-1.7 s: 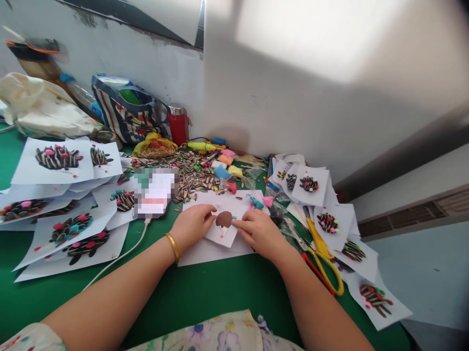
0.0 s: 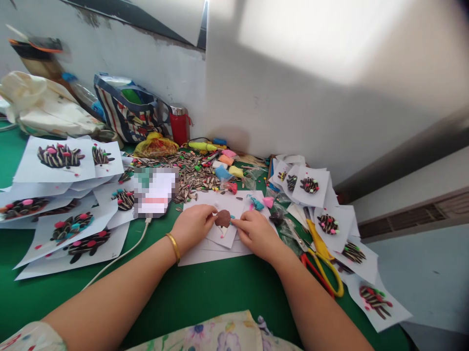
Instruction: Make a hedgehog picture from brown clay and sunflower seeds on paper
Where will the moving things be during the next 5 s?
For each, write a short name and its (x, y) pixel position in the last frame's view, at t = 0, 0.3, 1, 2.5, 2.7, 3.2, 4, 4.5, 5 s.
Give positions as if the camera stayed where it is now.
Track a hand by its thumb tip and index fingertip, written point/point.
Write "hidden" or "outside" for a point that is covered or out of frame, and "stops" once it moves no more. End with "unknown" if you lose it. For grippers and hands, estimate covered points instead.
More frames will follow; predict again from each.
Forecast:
left hand: (215, 216)/(217, 217) (215, 216)/(217, 217) (215, 217)/(216, 218) (216, 216)/(216, 218) (216, 217)/(216, 218) (216, 217)/(216, 219) (216, 216)/(217, 218) (215, 216)/(216, 217) (226, 231)/(229, 227)
right hand: (240, 229)/(231, 222) (239, 232)/(230, 227) (244, 227)/(234, 219) (243, 225)/(232, 217) (244, 225)/(233, 217) (241, 230)/(230, 224) (243, 231)/(232, 226) (241, 233)/(230, 230) (251, 221)/(257, 222)

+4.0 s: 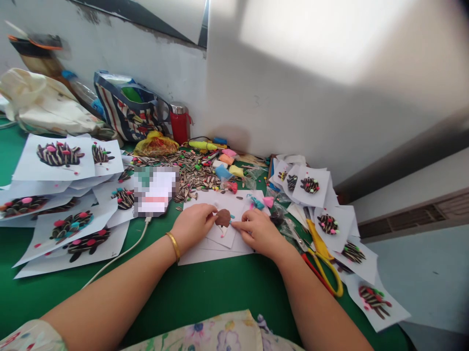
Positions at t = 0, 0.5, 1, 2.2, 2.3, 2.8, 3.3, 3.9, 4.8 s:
pink sculpting tool: hidden hidden (251, 213) hidden hidden (240, 211) (237, 214) (235, 217) (233, 222)
left hand: (216, 216)/(217, 218) (215, 215)/(216, 216) (226, 230)/(228, 226) (235, 253)/(230, 252) (235, 253)/(230, 253) (209, 212)/(210, 208) (209, 214)/(210, 209) stops
right hand: (243, 230)/(231, 226) (241, 233)/(230, 230) (251, 221)/(257, 221) (259, 212)/(260, 212) (260, 212)/(260, 211) (247, 214)/(246, 216) (245, 219)/(238, 215) (243, 219)/(236, 217) (240, 226)/(234, 226)

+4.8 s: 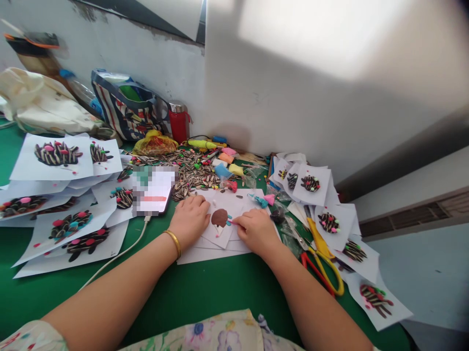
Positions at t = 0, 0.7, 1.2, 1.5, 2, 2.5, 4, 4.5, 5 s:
pink sculpting tool: (233, 221) (231, 226) (236, 226) (234, 227) (234, 226) (235, 225) (234, 219) (235, 219) (246, 203)
right hand: (239, 225)/(234, 225) (239, 231)/(232, 230) (243, 229)/(235, 228) (242, 230)/(235, 229) (241, 229)/(236, 229) (245, 228)/(237, 227) (243, 222)/(237, 221) (243, 221)/(237, 219) (255, 214)/(247, 203)

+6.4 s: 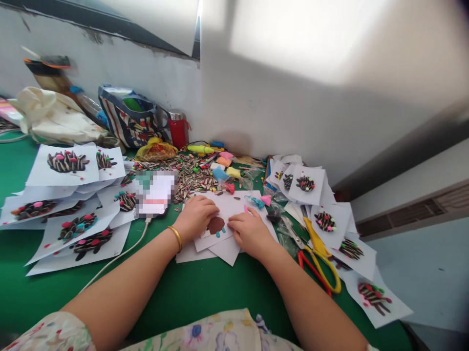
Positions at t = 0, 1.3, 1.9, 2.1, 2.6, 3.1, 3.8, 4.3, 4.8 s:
blue clay in clear wrapper: (257, 203) (257, 203) (253, 200) (252, 200) (253, 197) (233, 204) (224, 213) stops
left hand: (214, 213)/(220, 213) (207, 199)/(209, 200) (212, 205)/(213, 205) (210, 204)/(211, 197) (209, 202)/(209, 205) (214, 207)/(216, 202) (224, 216)/(223, 210) (221, 211)/(224, 214) (223, 213)/(219, 213)
right hand: (236, 230)/(227, 229) (240, 225)/(234, 228) (254, 211)/(249, 209) (256, 210)/(252, 207) (256, 209)/(250, 203) (242, 216)/(232, 211) (233, 225)/(221, 221) (235, 223)/(223, 218) (233, 224)/(224, 217)

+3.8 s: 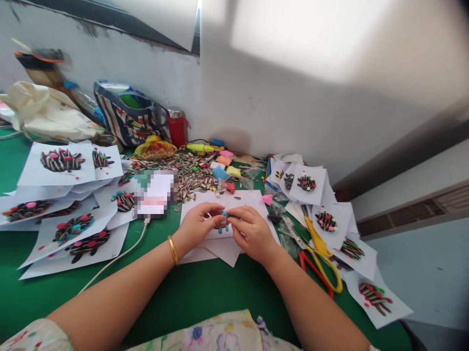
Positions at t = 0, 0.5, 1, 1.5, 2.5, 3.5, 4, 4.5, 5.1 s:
blue clay in clear wrapper: (225, 214) (226, 215) (226, 216) (229, 218) (256, 204) stops
handful of sunflower seeds: hidden hidden hidden hidden hidden hidden (202, 161) (191, 166) (191, 180)
left hand: (225, 216)/(223, 211) (222, 212)/(225, 214) (225, 214)/(220, 214) (226, 219)/(227, 211) (219, 214)/(222, 215) (217, 178)/(212, 171) (209, 162)/(206, 163) (193, 155)/(193, 153) (192, 171)/(193, 171)
right hand: (234, 226)/(222, 222) (237, 224)/(224, 218) (235, 225)/(225, 218) (234, 226)/(227, 216) (255, 210)/(249, 206) (247, 213)/(242, 208) (238, 220)/(234, 217) (239, 224)/(240, 227) (237, 229)/(240, 229)

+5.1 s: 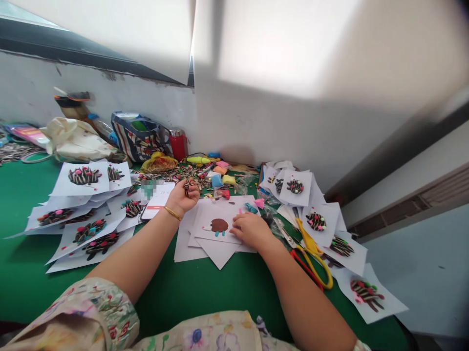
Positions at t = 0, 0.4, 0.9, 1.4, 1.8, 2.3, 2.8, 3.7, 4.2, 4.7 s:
handful of sunflower seeds: (188, 188) (197, 205) (197, 208) (193, 210) (195, 215) (198, 219) (203, 221) (204, 225) (201, 220) (190, 213)
left hand: (190, 180)/(190, 180) (198, 195)/(198, 196) (201, 200)/(201, 203) (196, 199)/(197, 200) (198, 204)/(199, 204) (201, 207)/(203, 207) (206, 210)/(208, 208) (208, 212)/(210, 211) (202, 208)/(204, 206) (193, 202)/(192, 204)
right hand: (231, 230)/(234, 231) (222, 217)/(218, 213) (188, 225)/(188, 231) (188, 301)/(190, 291) (212, 222)/(203, 215) (217, 221)/(209, 212) (208, 226)/(206, 222) (206, 229)/(197, 219) (219, 216)/(215, 215) (220, 223)/(217, 227)

